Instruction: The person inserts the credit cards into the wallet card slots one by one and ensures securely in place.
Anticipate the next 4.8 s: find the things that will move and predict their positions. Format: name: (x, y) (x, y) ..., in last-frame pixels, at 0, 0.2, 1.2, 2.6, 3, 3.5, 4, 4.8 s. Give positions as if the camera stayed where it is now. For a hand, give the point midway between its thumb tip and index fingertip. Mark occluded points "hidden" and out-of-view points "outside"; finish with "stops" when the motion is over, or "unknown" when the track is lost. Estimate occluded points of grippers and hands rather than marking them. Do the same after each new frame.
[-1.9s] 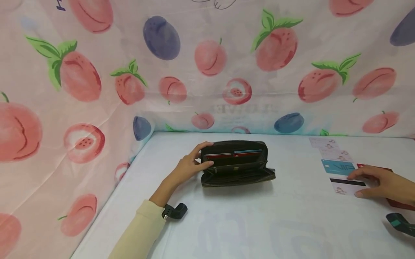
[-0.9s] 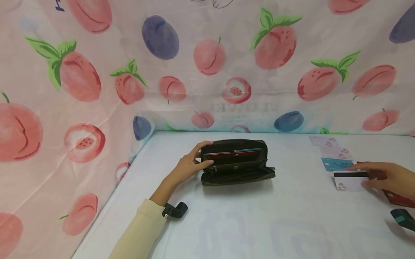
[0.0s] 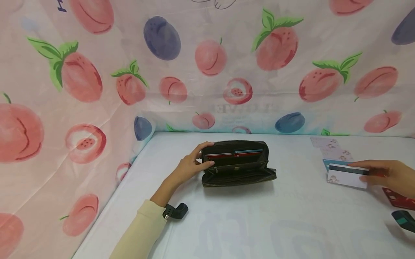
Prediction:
white card with black stripe: (348, 176) (343, 171) (314, 151) (261, 132) (245, 130) (234, 139) (233, 142) (227, 146)
right hand: (353, 173) (348, 168) (323, 147) (270, 128) (256, 127) (242, 134) (240, 138) (235, 141)

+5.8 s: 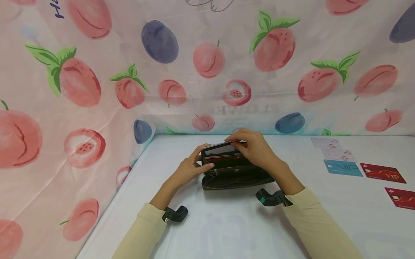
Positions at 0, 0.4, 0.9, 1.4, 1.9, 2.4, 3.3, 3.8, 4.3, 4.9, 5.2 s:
right hand: (229, 143) (230, 144) (231, 145) (231, 146) (231, 147) (230, 148) (230, 150) stops

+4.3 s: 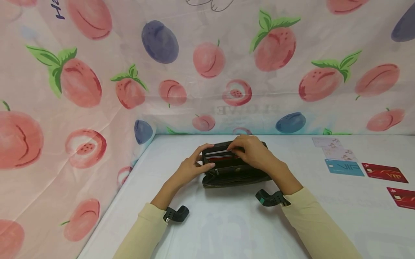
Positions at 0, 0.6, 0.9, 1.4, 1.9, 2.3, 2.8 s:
right hand: (231, 152) (231, 153) (230, 152) (233, 149) (262, 138) (295, 137) (330, 147)

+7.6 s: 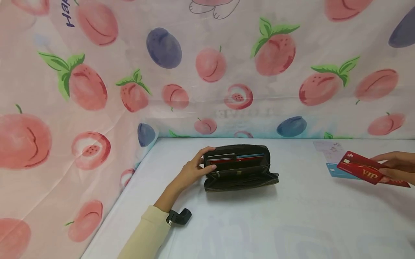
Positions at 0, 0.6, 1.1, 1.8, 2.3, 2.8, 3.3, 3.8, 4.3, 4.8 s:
red VIP card: (362, 168) (315, 148) (285, 140) (258, 141) (252, 144) (250, 147) (250, 146) (251, 144) (251, 146) (249, 149)
right hand: (369, 163) (329, 146) (298, 138) (271, 139) (266, 141) (265, 144) (264, 145) (264, 143) (260, 143) (257, 145)

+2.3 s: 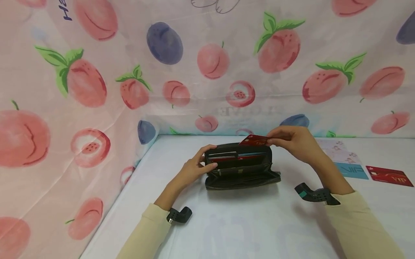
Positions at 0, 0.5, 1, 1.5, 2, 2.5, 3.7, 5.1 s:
right hand: (269, 140) (267, 143) (267, 143) (266, 142) (262, 142) (260, 143) (263, 146) (263, 147)

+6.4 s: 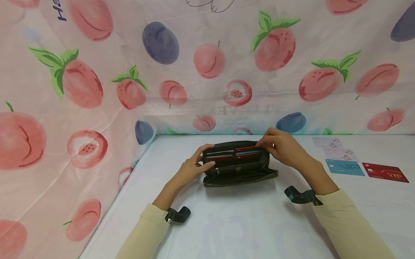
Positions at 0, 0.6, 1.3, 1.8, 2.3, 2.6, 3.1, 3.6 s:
right hand: (261, 147) (261, 147) (261, 147) (261, 147) (269, 142) (288, 142) (329, 154) (358, 153)

